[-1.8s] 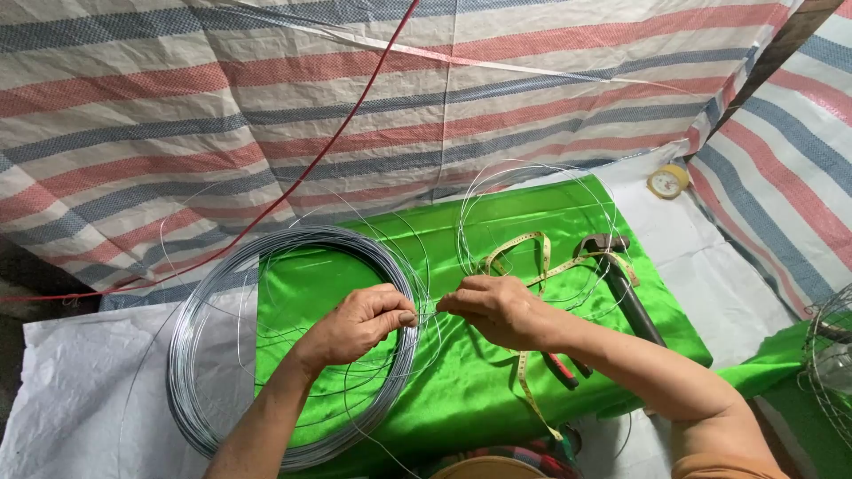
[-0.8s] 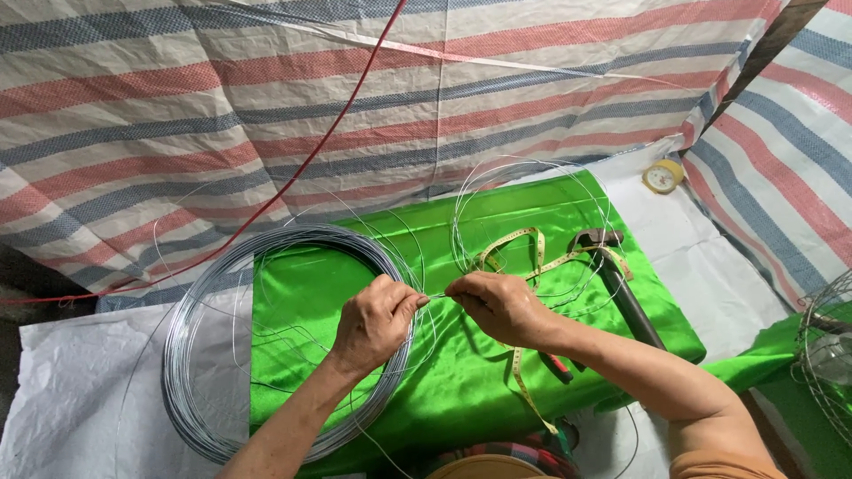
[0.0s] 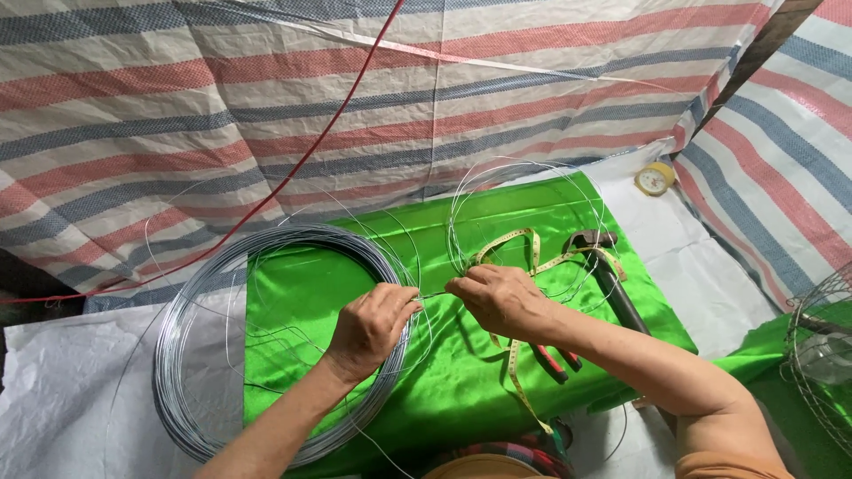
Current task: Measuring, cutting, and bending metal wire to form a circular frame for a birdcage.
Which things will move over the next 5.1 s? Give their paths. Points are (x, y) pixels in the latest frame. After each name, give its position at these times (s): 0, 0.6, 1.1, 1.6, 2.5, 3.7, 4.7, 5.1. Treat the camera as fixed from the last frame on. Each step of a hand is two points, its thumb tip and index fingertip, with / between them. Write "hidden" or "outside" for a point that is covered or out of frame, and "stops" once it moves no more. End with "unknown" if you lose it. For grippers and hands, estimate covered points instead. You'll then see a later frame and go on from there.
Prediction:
thin wire hoop with twisted joint: (486, 399) (465, 404) (458, 387) (453, 389) (454, 393) (451, 396) (443, 396) (439, 395)
left hand: (415, 303)/(418, 290) (406, 342)/(413, 341) (427, 298)/(427, 295) (439, 301)/(446, 291) (461, 315)/(465, 315) (443, 311)/(445, 312) (439, 323)/(458, 313) (434, 314)/(438, 311)
right hand: (458, 290)/(452, 290) (456, 308)/(447, 306) (464, 280)/(454, 272) (488, 292)/(473, 288) (484, 290)/(485, 301) (489, 311)/(484, 334) (472, 311)/(477, 323) (462, 294)/(468, 310)

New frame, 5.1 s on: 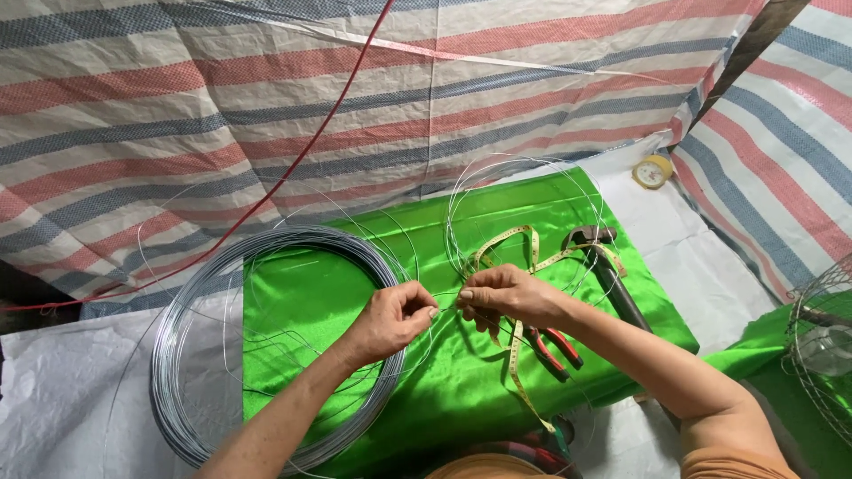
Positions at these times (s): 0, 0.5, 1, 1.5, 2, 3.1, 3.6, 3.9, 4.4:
left hand: (431, 315)/(435, 312) (437, 318)/(443, 313) (429, 315)/(435, 304) (431, 315)/(450, 307) (436, 324)/(449, 324) (430, 324)/(442, 328) (417, 318)/(431, 318) (418, 322)/(431, 323) (437, 332)/(426, 341)
right hand: (459, 295)/(465, 311) (454, 290)/(457, 298) (455, 289)/(456, 296) (466, 287)/(469, 307) (463, 328)/(467, 328) (461, 324)/(465, 319) (447, 315)/(465, 314) (452, 308)/(460, 326) (455, 327)/(466, 334)

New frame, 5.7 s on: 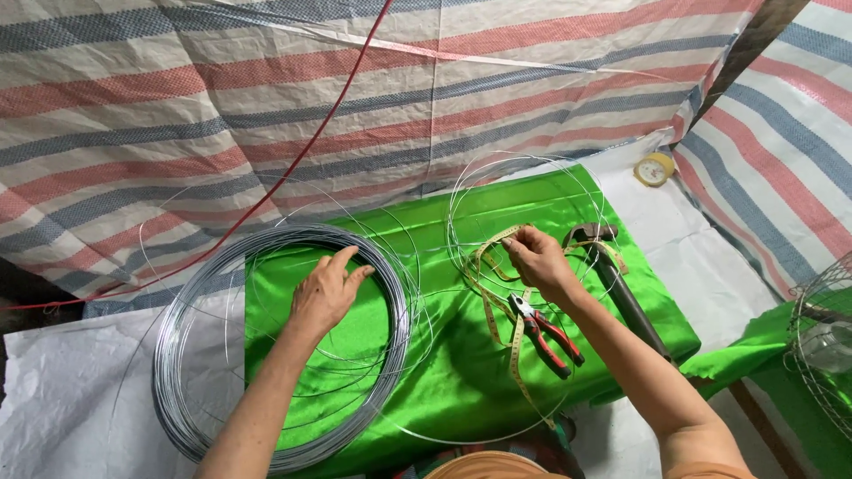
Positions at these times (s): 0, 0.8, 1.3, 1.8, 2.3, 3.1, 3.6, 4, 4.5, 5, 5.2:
thin wire hoop with twisted joint: (446, 341) (447, 358) (464, 243) (461, 222) (433, 198) (414, 243) (412, 277) (420, 313) (439, 310) (493, 238) (514, 214)
left hand: (366, 270)/(355, 252) (417, 268)/(407, 277) (368, 277)/(382, 283) (351, 258)/(369, 258) (343, 271)/(365, 274) (298, 282)/(320, 298) (313, 286)/(326, 284) (331, 285)/(341, 291) (348, 271)/(356, 263) (393, 262)/(398, 251) (426, 225)/(427, 215)
right hand: (507, 240)/(508, 245) (458, 266)/(454, 262) (563, 213)/(550, 215) (559, 247)/(550, 244) (546, 254)/(532, 244) (552, 254)/(539, 245) (547, 259)/(535, 252) (542, 267)/(534, 260) (551, 257)/(544, 250) (597, 237)/(592, 231) (623, 227)/(619, 225)

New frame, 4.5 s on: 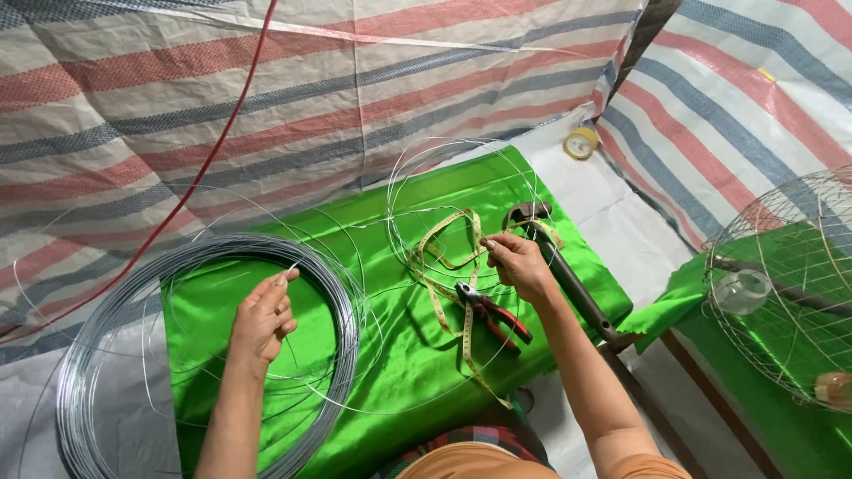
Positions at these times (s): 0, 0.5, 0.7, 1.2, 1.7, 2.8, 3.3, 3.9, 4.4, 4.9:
thin wire hoop with twisted joint: (386, 309) (433, 230) (452, 203) (475, 212) (474, 216) (470, 214) (456, 211) (456, 212) (475, 214) (477, 216)
left hand: (284, 280)/(293, 271) (333, 265)/(338, 253) (365, 223)/(366, 212) (399, 206)/(391, 199) (433, 258)/(417, 265) (460, 290)/(446, 287) (398, 255)/(359, 237) (454, 303)/(453, 297) (457, 338)/(463, 328) (456, 330)/(460, 324)
right hand: (490, 242)/(483, 237) (531, 219)/(526, 214) (554, 208)/(550, 206) (555, 208)/(556, 209) (545, 218)/(547, 223) (550, 211)/(542, 213) (542, 210)/(535, 213) (547, 211)/(539, 212) (568, 213)/(557, 216) (546, 262)/(547, 259)

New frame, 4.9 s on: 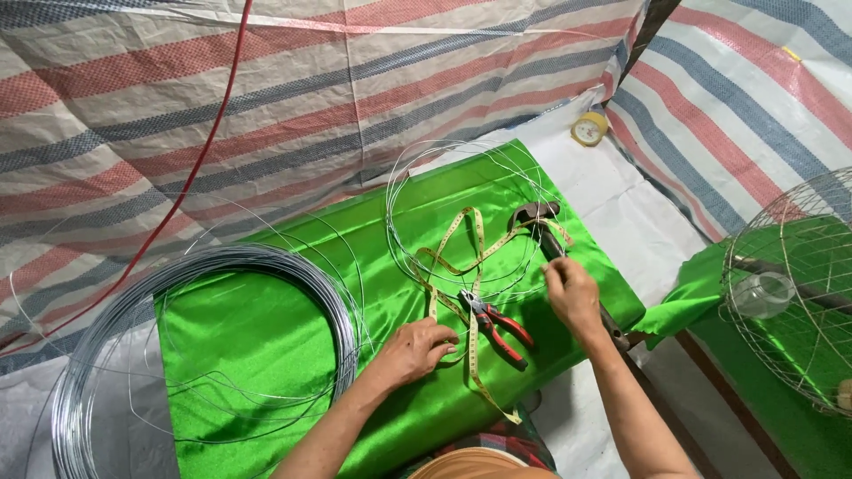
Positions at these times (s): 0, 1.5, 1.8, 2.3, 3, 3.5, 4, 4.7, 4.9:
yellow measuring tape: (461, 282) (461, 282) (461, 291) (446, 430) (469, 418) (471, 359) (509, 390) (446, 357) (455, 359)
red and black pliers: (494, 325) (549, 338) (543, 362) stops
left hand: (450, 348)/(454, 341) (439, 323)/(441, 322) (441, 321)/(443, 320) (458, 387)/(497, 388) outside (461, 444)/(455, 404) (472, 439)/(476, 433) (453, 387)/(453, 353) (453, 390)/(458, 348)
right hand: (547, 271)/(548, 267) (532, 321)/(537, 308) (451, 372)/(451, 363) outside outside/(495, 378) (539, 390)/(530, 386) (557, 424)/(551, 423) (464, 399)/(455, 355) (489, 369)/(482, 333)

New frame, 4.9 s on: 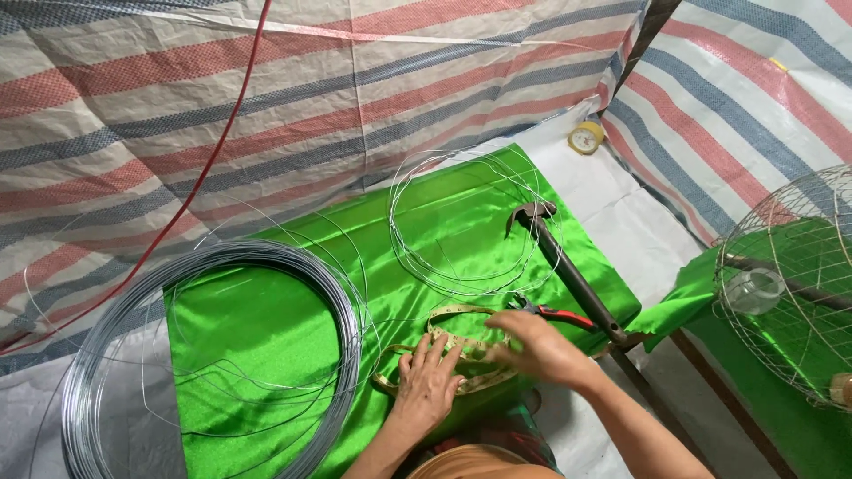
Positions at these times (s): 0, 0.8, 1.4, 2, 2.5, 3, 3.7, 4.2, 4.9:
thin wire hoop with twisted joint: (470, 224) (470, 224) (467, 196) (542, 131) (444, 228) (414, 289) (409, 324) (390, 391) (392, 391)
bunch of thin wire hoops: (467, 224) (467, 224) (467, 200) (543, 133) (445, 235) (411, 287) (406, 311) (392, 318) (392, 318)
yellow measuring tape: (459, 349) (465, 350) (461, 360) (443, 360) stops
left hand: (458, 379)/(462, 339) (452, 382)/(451, 350) (442, 372)/(439, 350) (426, 322)/(415, 300) (321, 305)/(329, 257) (338, 319)/(322, 310) (299, 316)/(283, 294) (320, 325)/(326, 322) (317, 309)/(324, 305)
right hand: (493, 356)/(486, 322) (538, 245)/(564, 212) (561, 189)/(555, 188) (647, 171)/(641, 158) (581, 235)/(573, 228) (501, 276)/(508, 263) (502, 277)/(492, 273) (457, 292)/(446, 273) (433, 285)/(427, 269)

